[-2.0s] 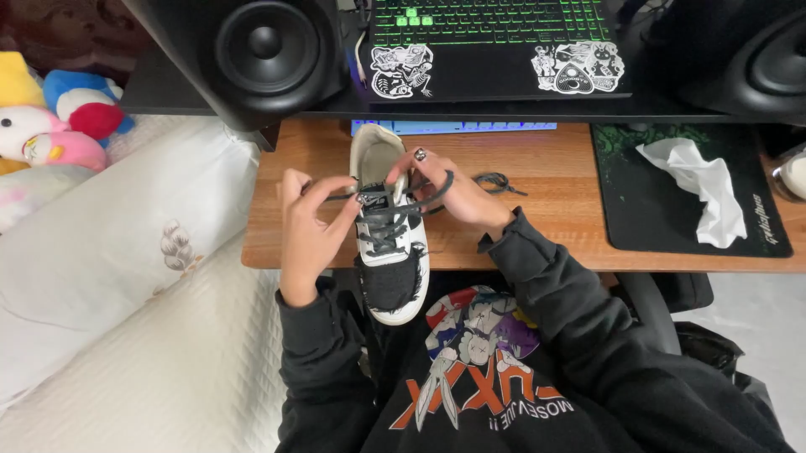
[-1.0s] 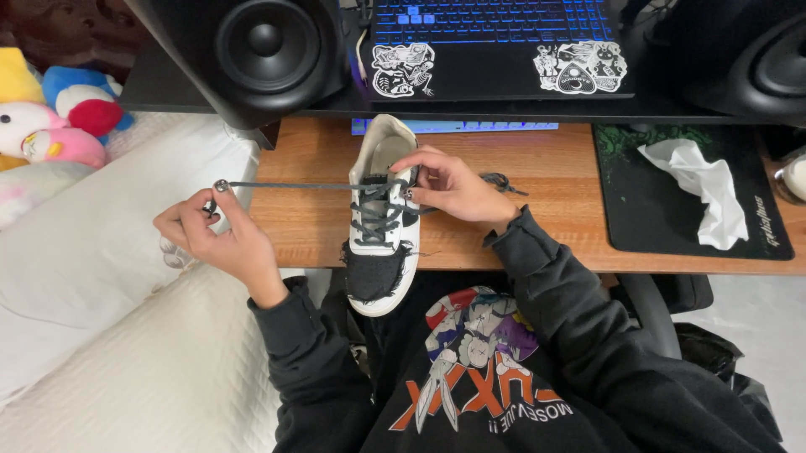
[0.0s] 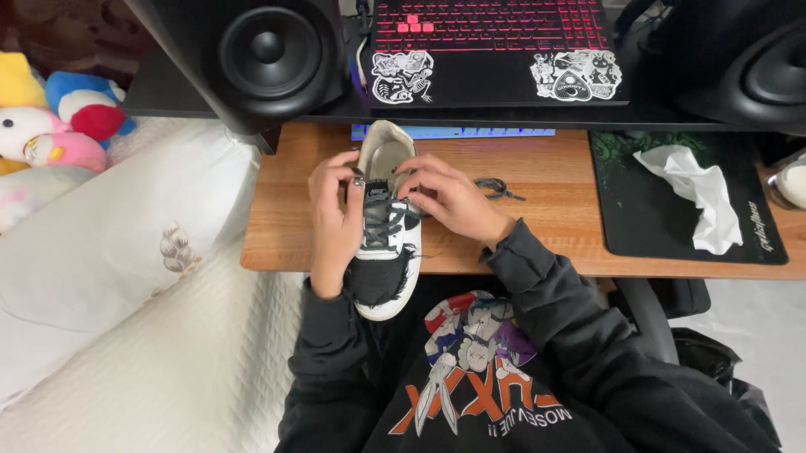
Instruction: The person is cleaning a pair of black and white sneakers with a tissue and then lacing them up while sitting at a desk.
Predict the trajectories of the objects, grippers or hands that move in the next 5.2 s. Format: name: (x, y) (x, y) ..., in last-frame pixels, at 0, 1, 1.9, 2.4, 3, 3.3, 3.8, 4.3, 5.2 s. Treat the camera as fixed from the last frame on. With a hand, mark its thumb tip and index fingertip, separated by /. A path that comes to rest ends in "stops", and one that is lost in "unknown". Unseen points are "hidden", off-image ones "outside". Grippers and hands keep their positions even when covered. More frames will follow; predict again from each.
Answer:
black and white sneaker: (385, 223) (416, 224) (406, 221) stops
dark grey shoelace: (378, 210) (410, 211) (404, 204) (409, 203) (422, 219) (406, 220) (402, 222) stops
left hand: (353, 177)/(358, 181) (363, 179)/(366, 183) (241, 184)/(237, 186) (334, 205)/(331, 189) (388, 267)/(405, 275) (331, 229)/(347, 232) (352, 214)/(363, 209) (356, 223)/(354, 219) (359, 222)/(354, 209)
right hand: (407, 196)/(398, 193) (419, 184)/(417, 180) (461, 204)/(460, 199) (557, 200)/(538, 187) (499, 201)/(500, 172) (469, 227)/(482, 227) (455, 281)/(450, 286) (419, 213)/(409, 201) (441, 175)/(419, 170)

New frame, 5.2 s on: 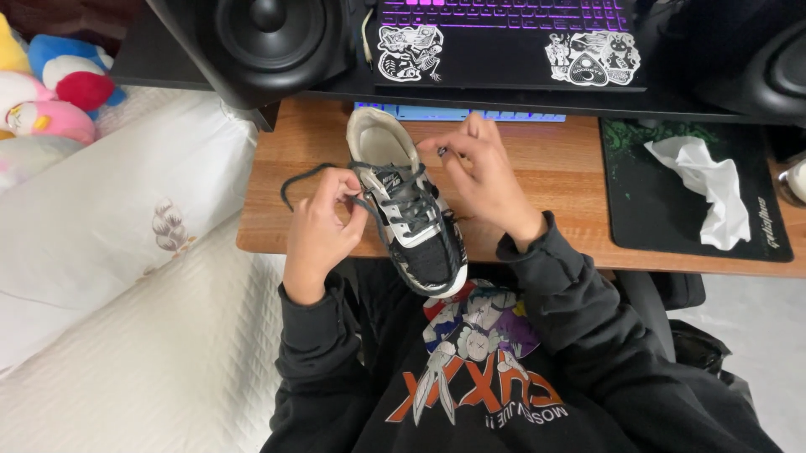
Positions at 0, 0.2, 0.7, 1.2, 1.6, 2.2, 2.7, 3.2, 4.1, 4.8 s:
dark grey shoelace: (401, 201) (402, 201) (381, 202) (382, 203) (381, 203) (382, 202) (384, 202) (388, 203) (395, 191) (394, 195)
left hand: (359, 204)/(355, 190) (362, 204)/(358, 191) (367, 198)/(360, 188) (368, 200)/(367, 190) (362, 201)/(364, 193) (367, 194)/(358, 186) (361, 200)/(356, 190) (381, 186)/(375, 174) (345, 180)/(377, 173) (352, 181)/(378, 173)
right hand: (446, 157)/(424, 151) (445, 160)/(425, 158) (394, 189)/(388, 182) (396, 192)/(393, 189) (396, 197)/(385, 192) (389, 192)/(383, 186) (389, 190)/(381, 182) (385, 187)/(388, 184) (470, 123)/(466, 123) (402, 183)/(404, 180)

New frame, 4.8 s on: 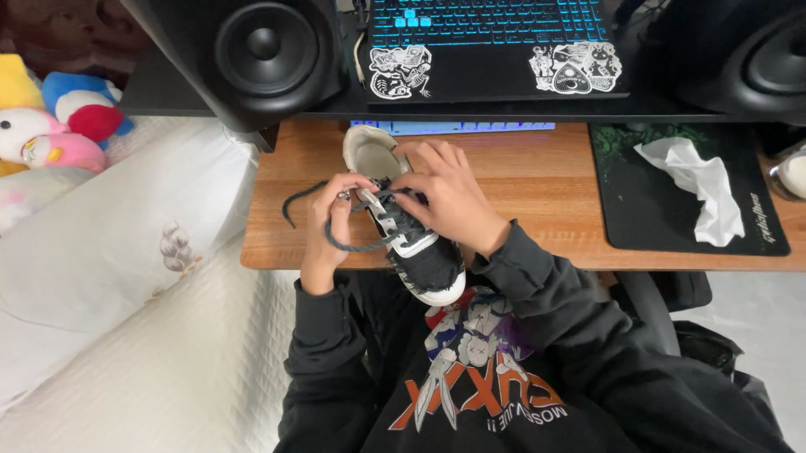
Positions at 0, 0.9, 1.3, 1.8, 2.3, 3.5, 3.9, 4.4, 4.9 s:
left hand: (348, 196)/(373, 187) (372, 207)/(374, 191) (374, 204)/(374, 190) (371, 200)/(378, 197) (373, 211)/(370, 208) (352, 190)/(366, 181) (370, 194)/(369, 195) (359, 196)/(360, 191) (370, 200)/(376, 202)
right hand: (398, 196)/(399, 193) (501, 110)/(501, 114) (511, 115)/(511, 105) (415, 187)/(393, 175) (409, 191)/(395, 184) (423, 203)/(425, 183) (410, 181)/(408, 175) (403, 183)/(402, 156) (429, 224)/(437, 209)

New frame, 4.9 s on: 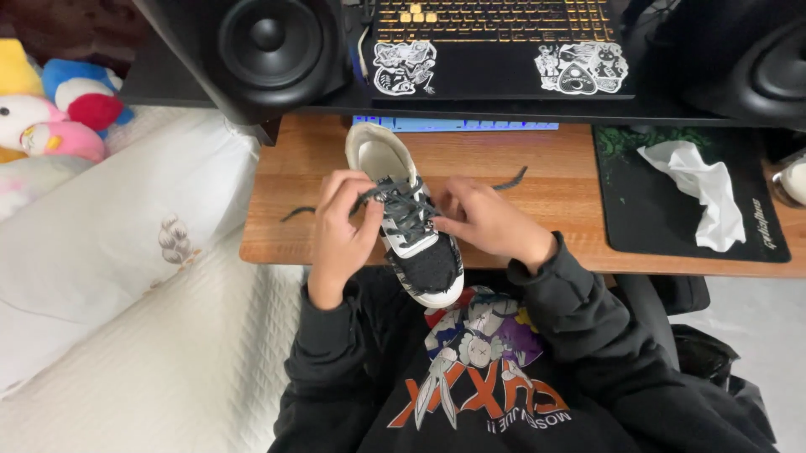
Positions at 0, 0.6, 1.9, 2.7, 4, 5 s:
left hand: (374, 195)/(380, 197) (405, 208)/(406, 205) (398, 199)/(405, 197) (394, 215)/(381, 211) (318, 201)/(306, 218) (394, 232)/(386, 201)
right hand: (433, 221)/(440, 206) (418, 211)/(416, 212) (408, 190)/(418, 198) (411, 208)/(428, 213) (418, 203)/(432, 209) (423, 200)/(426, 206)

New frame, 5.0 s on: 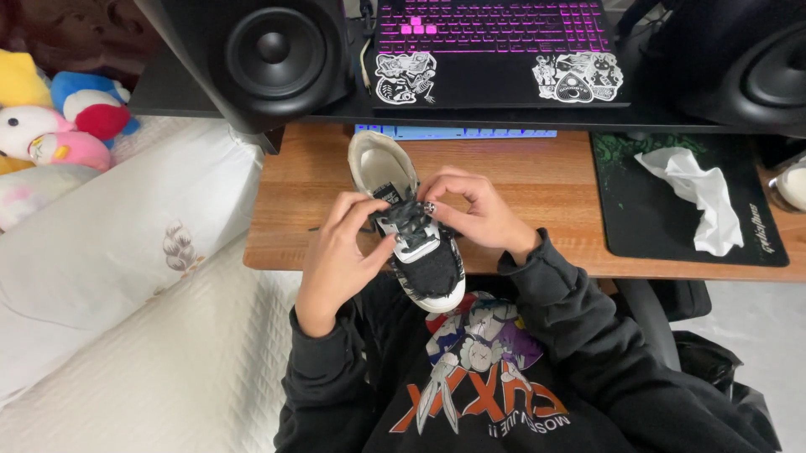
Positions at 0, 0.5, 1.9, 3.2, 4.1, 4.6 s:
left hand: (394, 238)/(387, 209) (363, 227)/(354, 234) (395, 207)/(407, 193) (412, 214)/(407, 218) (398, 219)/(389, 190) (394, 218)/(404, 193)
right hand: (422, 207)/(426, 213) (436, 204)/(444, 209) (418, 204)/(406, 190) (407, 196)/(400, 202) (397, 226)/(388, 222) (403, 226)/(396, 214)

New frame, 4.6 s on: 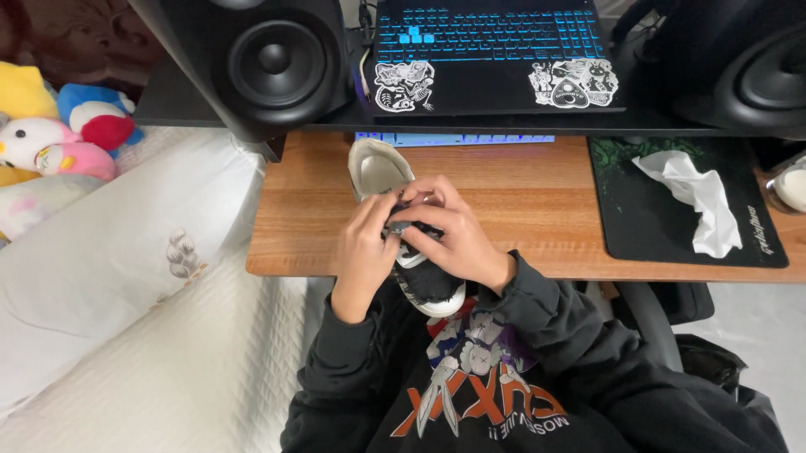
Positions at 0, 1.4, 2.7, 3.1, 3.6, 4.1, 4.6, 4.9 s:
black and white sneaker: (408, 232) (408, 232) (408, 232) (408, 232) (409, 229) (611, 350) outside outside
dark grey shoelace: (403, 221) (399, 208) (395, 220) (388, 212) (652, 303) stops
black plastic trash bag: (712, 367) (712, 367) (712, 367) (712, 367) (712, 367) (712, 367) (712, 367) (735, 387)
left hand: (392, 221)/(401, 196) (353, 215)/(351, 212) (332, 222)/(334, 221) (345, 236)/(335, 219) (345, 242)/(339, 227) (512, 372)/(482, 271) (774, 374)/(731, 336) (766, 338)/(733, 309)
right hand: (400, 229)/(393, 218) (448, 185)/(449, 188) (441, 212)/(442, 214) (443, 218)/(450, 182) (411, 320)/(443, 241) (683, 373)/(650, 307) outside (780, 400)/outside

